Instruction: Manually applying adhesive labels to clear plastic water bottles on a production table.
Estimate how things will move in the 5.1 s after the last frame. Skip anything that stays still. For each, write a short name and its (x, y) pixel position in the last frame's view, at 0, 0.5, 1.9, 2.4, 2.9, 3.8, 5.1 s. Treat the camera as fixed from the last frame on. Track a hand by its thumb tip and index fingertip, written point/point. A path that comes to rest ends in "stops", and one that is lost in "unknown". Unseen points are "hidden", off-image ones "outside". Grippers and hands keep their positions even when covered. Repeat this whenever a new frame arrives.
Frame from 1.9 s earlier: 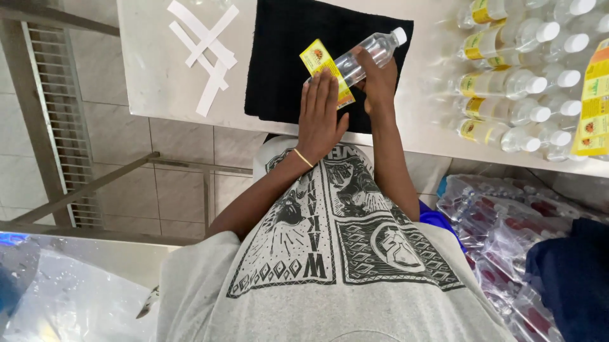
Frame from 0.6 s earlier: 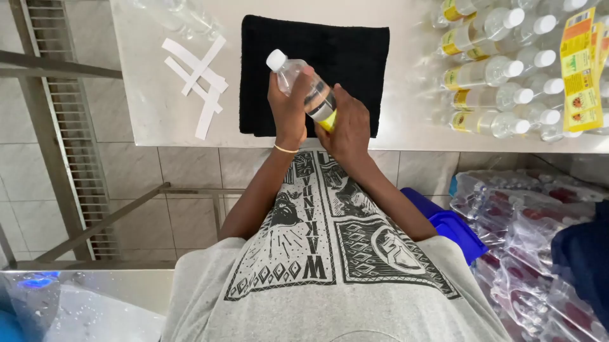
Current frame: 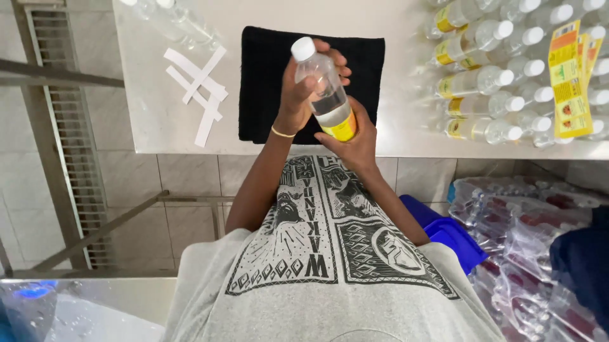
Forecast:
clear plastic bottle with white cap: (324, 90) (311, 111) outside hidden hidden hidden hidden
yellow adhesive label: (569, 81) (569, 81) (569, 81) (569, 81) (569, 81) (580, 73) (323, 71)
left hand: (317, 80)/(326, 52) (274, 89)/(288, 76) outside unknown
right hand: (318, 135)/(343, 98) (347, 144)/(366, 125) (382, 38)/(408, 23) (363, 93)/(367, 83) (420, 80)/(425, 69) (584, 68)/(590, 63) (350, 116)/(374, 88)

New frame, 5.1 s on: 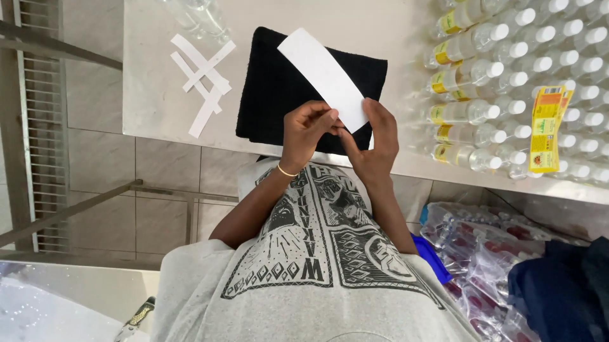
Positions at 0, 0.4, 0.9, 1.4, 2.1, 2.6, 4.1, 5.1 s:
clear plastic bottle with white cap: (207, 19) (207, 19) (207, 19) (207, 19) (207, 19) (207, 19) (212, 4) (286, 79)
yellow adhesive label: (324, 80) (315, 89) (300, 96) (286, 117) (189, 158) (267, 117) (198, 137) (260, 132)
white backing paper strip: hidden hidden hidden (316, 120) (235, 59) (209, 72) stops
left hand: (335, 113)/(335, 110) (345, 125)/(342, 120) (331, 131)/(327, 129) (281, 153)/(275, 153) (189, 167)/(185, 166) (254, 114)/(253, 109) (196, 166)/(192, 154) (250, 135)/(254, 131)
right hand: (343, 127)/(369, 104) (343, 131)/(358, 113) (352, 130)/(348, 125) (324, 109)/(324, 110) (223, 64)/(230, 46) (277, 112)/(275, 101) (211, 21)/outside (249, 103)/(247, 94)

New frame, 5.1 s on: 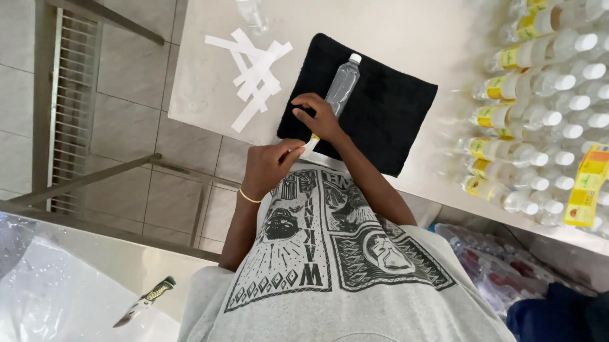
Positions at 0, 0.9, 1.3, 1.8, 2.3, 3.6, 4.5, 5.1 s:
clear plastic bottle with white cap: (340, 91) (430, 123) (388, 123) (389, 119) (388, 111) (391, 143) (408, 120) (402, 147)
yellow adhesive label: (311, 143) (325, 140) (317, 132) (320, 133) (352, 149) (372, 101) (370, 81) (397, 141)
left hand: (302, 145)/(306, 141) (312, 142)/(313, 139) (309, 140)/(310, 136) (307, 146)/(312, 142) (339, 149)/(345, 145) (361, 104)/(355, 121) (360, 87)/(361, 93) (381, 136)/(385, 132)
right hand: (297, 108)/(296, 98) (408, 129)/(443, 127) (385, 128)/(400, 117) (383, 129)/(396, 117) (369, 121)/(399, 100) (403, 161)/(434, 138) (449, 126)/(466, 106) (455, 181)/(456, 170)

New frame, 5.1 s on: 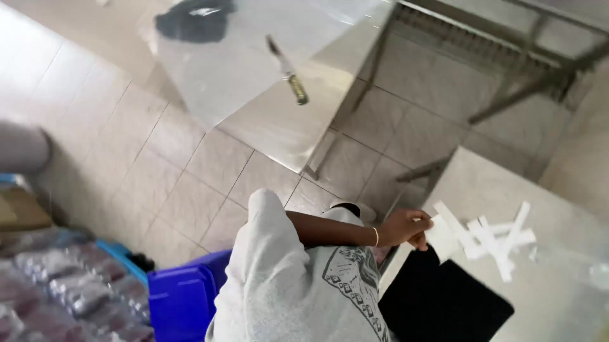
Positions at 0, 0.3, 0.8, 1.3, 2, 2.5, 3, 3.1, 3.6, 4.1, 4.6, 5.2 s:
clear plastic bottle with white cap: (452, 246) (437, 249) (418, 254) (452, 237) (446, 208) stops
yellow adhesive label: (441, 237) (442, 290) (428, 223) (423, 197) (459, 237) (472, 275) (441, 262) (438, 257) (428, 250) (431, 245) (438, 251) (432, 229)
left hand: (435, 223)/(436, 223) (439, 292)/(439, 295) (417, 222)/(420, 224) (417, 189)/(419, 190) (433, 205)/(453, 198) (453, 260)/(462, 265) (444, 261)/(452, 269) (441, 254)/(449, 261) (427, 232)/(432, 240) (423, 226)/(431, 232) (408, 199)/(425, 194) (425, 203)/(431, 190)

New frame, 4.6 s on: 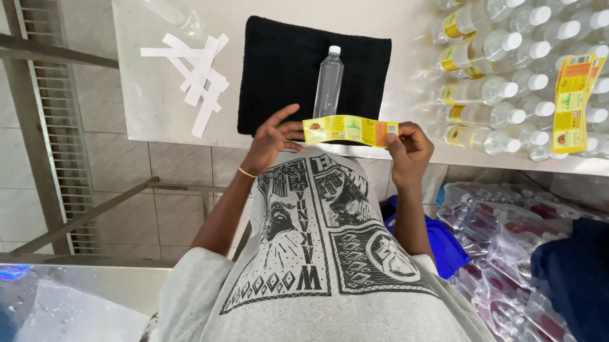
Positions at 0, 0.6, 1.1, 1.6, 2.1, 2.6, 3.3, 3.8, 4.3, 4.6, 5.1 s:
yellow adhesive label: (350, 129) (335, 117) (327, 113) (328, 110) (327, 111) (340, 97) (344, 100) (344, 107) (337, 110) stops
left hand: (280, 132)/(296, 106) (304, 111)/(298, 95) (304, 107)/(297, 97) (305, 102)/(300, 93) (304, 103)/(299, 94) (316, 118)/(319, 101) (325, 112)/(327, 113) (326, 117)/(329, 108) (339, 132)/(325, 108) (343, 137)/(329, 114) (306, 111)/(302, 94)
right hand: (388, 132)/(391, 135) (374, 120)/(376, 124) (359, 116)/(358, 120) (359, 113)/(358, 118) (357, 114)/(357, 118) (356, 120)/(363, 122) (337, 142)/(355, 135) (359, 137)/(369, 130) (336, 129)/(353, 126) (341, 131)/(354, 127) (363, 115)/(380, 106)

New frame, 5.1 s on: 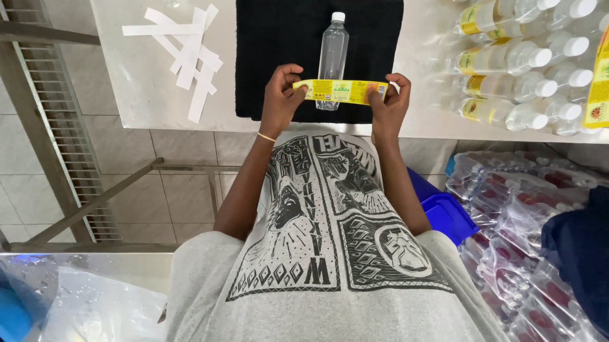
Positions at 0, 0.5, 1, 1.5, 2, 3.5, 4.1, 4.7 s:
clear plastic bottle with white cap: (332, 62) (332, 62) (332, 62) (332, 62) (332, 62) (335, 67) (336, 90) (303, 65)
yellow adhesive label: (340, 91) (335, 90) (334, 91) (334, 91) (333, 90) (329, 89) (314, 120) (347, 59)
left hand: (306, 90)/(301, 70) (308, 85)/(304, 72) (309, 84)/(306, 72) (309, 85)/(306, 72) (309, 85)/(306, 73) (306, 88)/(288, 67) (309, 68)/(328, 82) (297, 33)/(281, 21)
right hand: (369, 92)/(388, 81) (362, 91)/(377, 78) (362, 91)/(376, 78) (362, 91)/(375, 78) (361, 92)/(374, 79) (333, 45)/(366, 22) (323, 84)/(352, 26) (309, 105)/(338, 74)

